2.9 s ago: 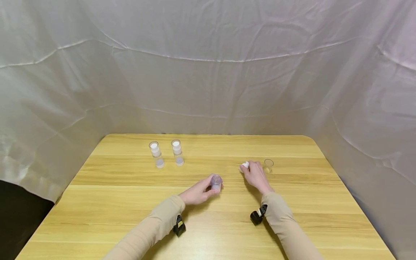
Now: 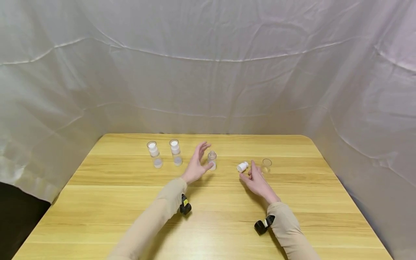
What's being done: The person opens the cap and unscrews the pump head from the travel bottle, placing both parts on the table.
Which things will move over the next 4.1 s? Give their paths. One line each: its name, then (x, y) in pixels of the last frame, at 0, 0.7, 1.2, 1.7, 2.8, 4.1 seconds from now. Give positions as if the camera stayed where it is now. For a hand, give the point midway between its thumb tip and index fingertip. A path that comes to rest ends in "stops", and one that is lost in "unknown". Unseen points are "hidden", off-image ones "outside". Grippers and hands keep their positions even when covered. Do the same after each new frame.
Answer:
clear travel bottle: (177, 158) (177, 158) (177, 158) (177, 157) (178, 159) (210, 180)
white pump head: (175, 148) (175, 148) (175, 148) (175, 148) (176, 150) (209, 170)
clear plastic cap: (174, 144) (174, 144) (174, 144) (174, 145) (175, 147) (209, 167)
left hand: (211, 152) (181, 140) (178, 146) (178, 150) (183, 155) (215, 177)
right hand: (248, 167) (248, 168) (248, 168) (248, 168) (249, 168) (230, 170)

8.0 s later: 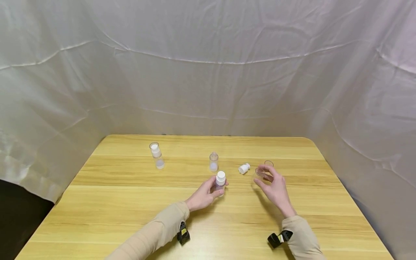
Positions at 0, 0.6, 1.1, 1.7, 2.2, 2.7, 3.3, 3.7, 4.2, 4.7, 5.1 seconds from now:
clear plastic cap: (259, 173) (259, 177) (257, 179) (257, 180) (258, 181) (259, 181) (266, 180) (269, 180) stops
right hand: (258, 174) (257, 177) (257, 178) (256, 180) (257, 180) (258, 180) (264, 179) (269, 177) (263, 170) (219, 173) (218, 177)

